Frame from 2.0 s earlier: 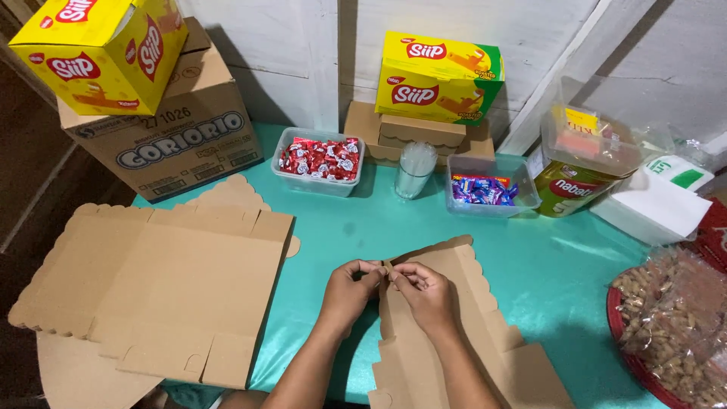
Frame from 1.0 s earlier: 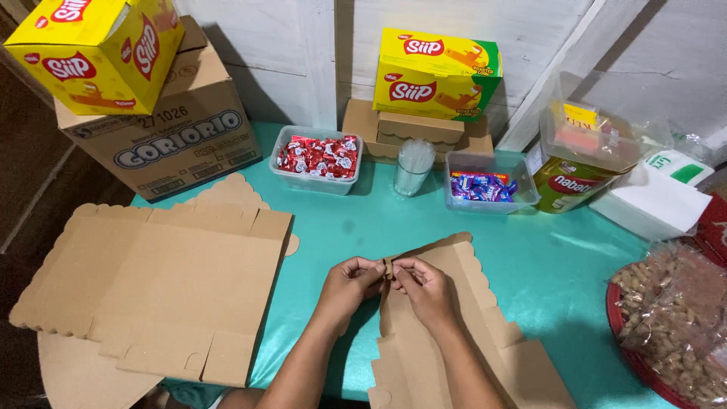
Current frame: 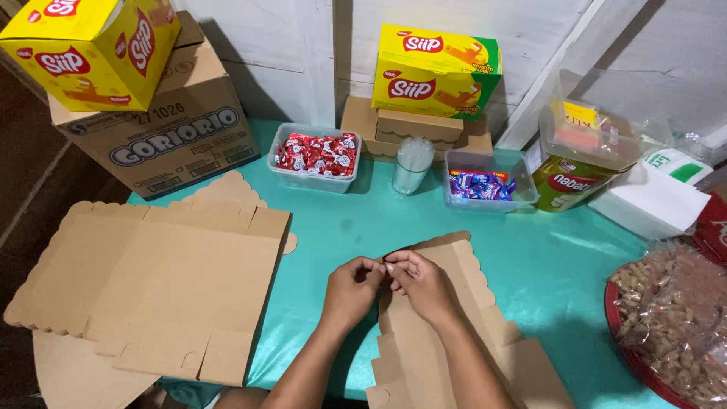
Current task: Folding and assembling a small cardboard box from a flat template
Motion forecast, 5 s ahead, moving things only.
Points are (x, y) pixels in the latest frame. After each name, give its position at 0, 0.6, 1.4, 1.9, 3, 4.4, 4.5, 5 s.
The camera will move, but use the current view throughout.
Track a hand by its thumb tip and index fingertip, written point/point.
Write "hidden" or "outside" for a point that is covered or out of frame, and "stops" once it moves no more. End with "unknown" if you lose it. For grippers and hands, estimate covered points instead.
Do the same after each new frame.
small brown cardboard box template with scalloped lid: (460, 344) (449, 345) (454, 340) (447, 350) (439, 354) (431, 360) stops
left hand: (380, 269)/(385, 272) (368, 272)/(368, 278) (378, 269)/(381, 290) (346, 256)/(383, 287) (381, 279)/(381, 283) (377, 289)/(387, 291) stops
right hand: (389, 270)/(386, 260) (475, 280)/(485, 274) (456, 293)/(437, 254) (425, 315)/(411, 281) (396, 283)/(389, 280) (392, 291)/(387, 282) stops

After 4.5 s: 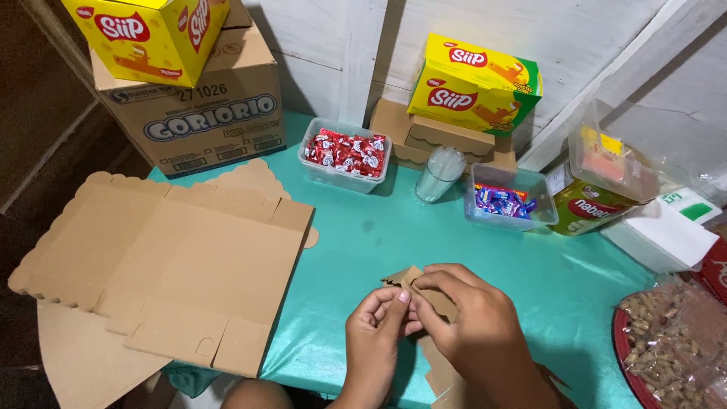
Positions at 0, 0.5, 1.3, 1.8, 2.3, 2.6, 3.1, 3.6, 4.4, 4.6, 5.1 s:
small brown cardboard box template with scalloped lid: (454, 369) (455, 368) (456, 371) (458, 371) (459, 346) (454, 342) (455, 332) (458, 322) (468, 308) (453, 295) (449, 300)
left hand: (403, 294)/(413, 298) (402, 293)/(413, 297) (398, 291)/(406, 298) (397, 288)/(406, 306) (376, 266)/(366, 248) (386, 250)/(395, 235) (385, 251)/(393, 226) (397, 252)/(393, 234) (407, 270)/(407, 239) (399, 264)/(391, 235) (381, 275)/(378, 264)
right hand: (419, 303)/(417, 287) (420, 299)/(413, 288) (411, 309)/(412, 300) (408, 309)/(410, 306) (463, 262)/(467, 219) (495, 257)/(489, 217) (508, 255)/(507, 233) (498, 256)/(495, 222) (507, 241)/(517, 215) (489, 289)/(506, 261) (397, 336)/(400, 291)

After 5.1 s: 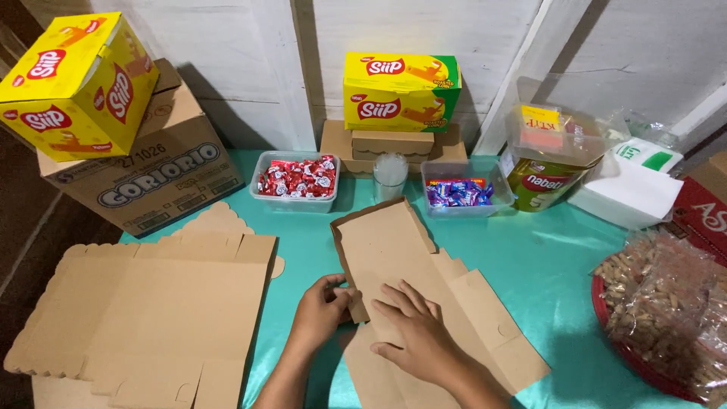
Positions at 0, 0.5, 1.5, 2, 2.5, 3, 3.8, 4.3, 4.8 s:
small brown cardboard box template with scalloped lid: (420, 301) (419, 300) (421, 299) (417, 285) stops
left hand: (348, 290)/(347, 279) (354, 303)/(352, 277) (357, 288)/(359, 286) (366, 294)/(371, 287) (361, 283)/(350, 298) (338, 290)/(342, 296) (351, 324)/(348, 328) (370, 313)/(370, 319) (370, 317)/(376, 324)
right hand: (374, 347)/(372, 302) (377, 324)/(377, 285) (376, 340)/(378, 301) (389, 301)/(393, 291) (362, 321)/(373, 304) (374, 306)/(376, 317) (381, 312)/(386, 315) (385, 315)/(396, 323) (382, 306)/(382, 310)

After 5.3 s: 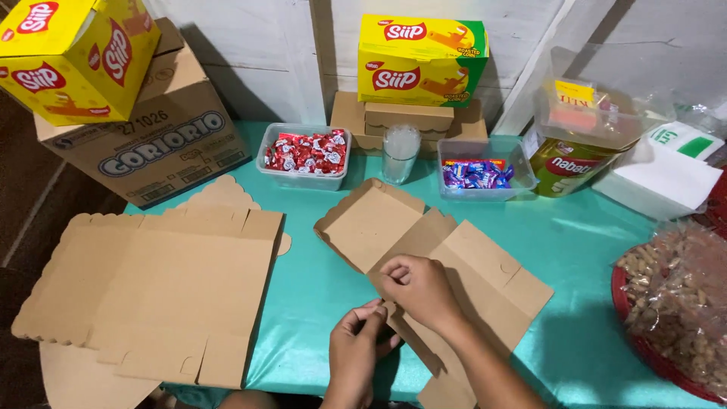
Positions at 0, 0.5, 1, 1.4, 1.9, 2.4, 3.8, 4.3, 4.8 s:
left hand: (381, 307)/(386, 317) (370, 292)/(379, 292) (371, 290)/(379, 287) (374, 292)/(380, 293) (374, 293)/(377, 300) (373, 294)/(380, 299) (377, 294)/(379, 299) (374, 289)/(379, 297) (378, 289)/(373, 302)
right hand: (384, 279)/(381, 279) (398, 295)/(396, 299) (391, 294)/(392, 301) (390, 295)/(389, 299) (391, 294)/(390, 301) (390, 292)/(389, 301) (390, 291)/(381, 297) (383, 286)/(380, 297) (386, 295)/(376, 299)

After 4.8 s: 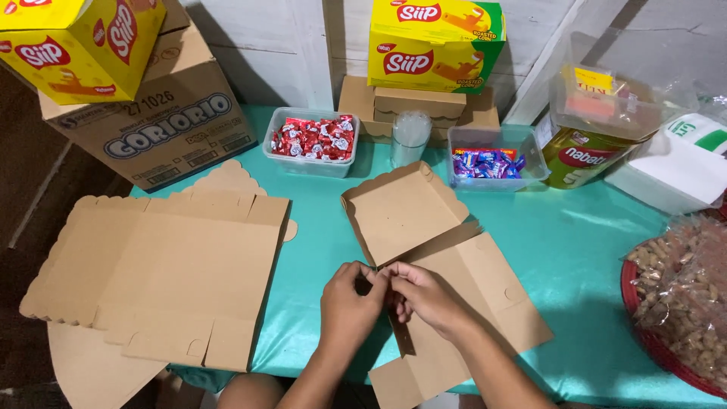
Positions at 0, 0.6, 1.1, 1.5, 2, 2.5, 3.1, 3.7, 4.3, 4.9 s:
small brown cardboard box template with scalloped lid: (437, 269) (433, 284) (431, 282) (435, 278) (441, 286) (449, 296) (449, 304) (447, 319) (444, 326) (442, 326)
left hand: (382, 275)/(376, 288) (365, 282)/(363, 293) (369, 276)/(365, 291) (377, 273)/(378, 282) (388, 276)/(380, 318) (380, 247)/(430, 298) (416, 280)/(421, 290) (422, 302)/(433, 314) (429, 310)/(438, 305) (427, 311)/(434, 318)
right hand: (390, 282)/(380, 286) (491, 276)/(492, 272) (501, 285)/(486, 283) (506, 282)/(491, 282) (512, 291)/(509, 285) (500, 295)/(479, 271) (496, 297)/(478, 262) (460, 303)/(453, 290) (441, 303)/(448, 299) (441, 308)/(445, 304)

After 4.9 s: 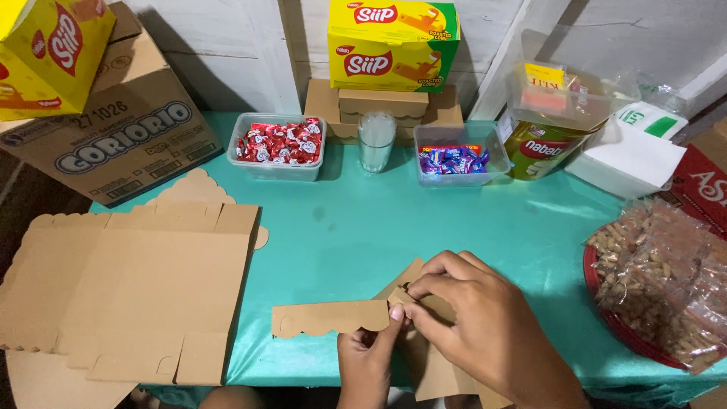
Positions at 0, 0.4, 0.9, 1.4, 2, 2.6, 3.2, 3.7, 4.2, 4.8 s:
small brown cardboard box template with scalloped lid: (411, 324) (410, 324) (410, 326) (403, 317) (384, 316) (379, 312) (377, 312) (374, 311) (376, 310) (393, 256)
left hand: (397, 310)/(404, 316) (397, 309)/(407, 322) (399, 309)/(406, 324) (382, 306)/(385, 300) (369, 286)/(347, 328) (361, 284)/(369, 294) (370, 284)/(350, 319) (363, 278)/(348, 319) (357, 274)/(345, 322) (348, 273)/(352, 270)
right hand: (407, 306)/(412, 302) (412, 306)/(409, 305) (411, 309)/(408, 308) (424, 335)/(415, 265) (378, 357)/(395, 286) (379, 347)/(400, 292) (376, 344)/(392, 287) (375, 347)/(387, 290) (373, 348)/(388, 285) (429, 259)/(436, 225)

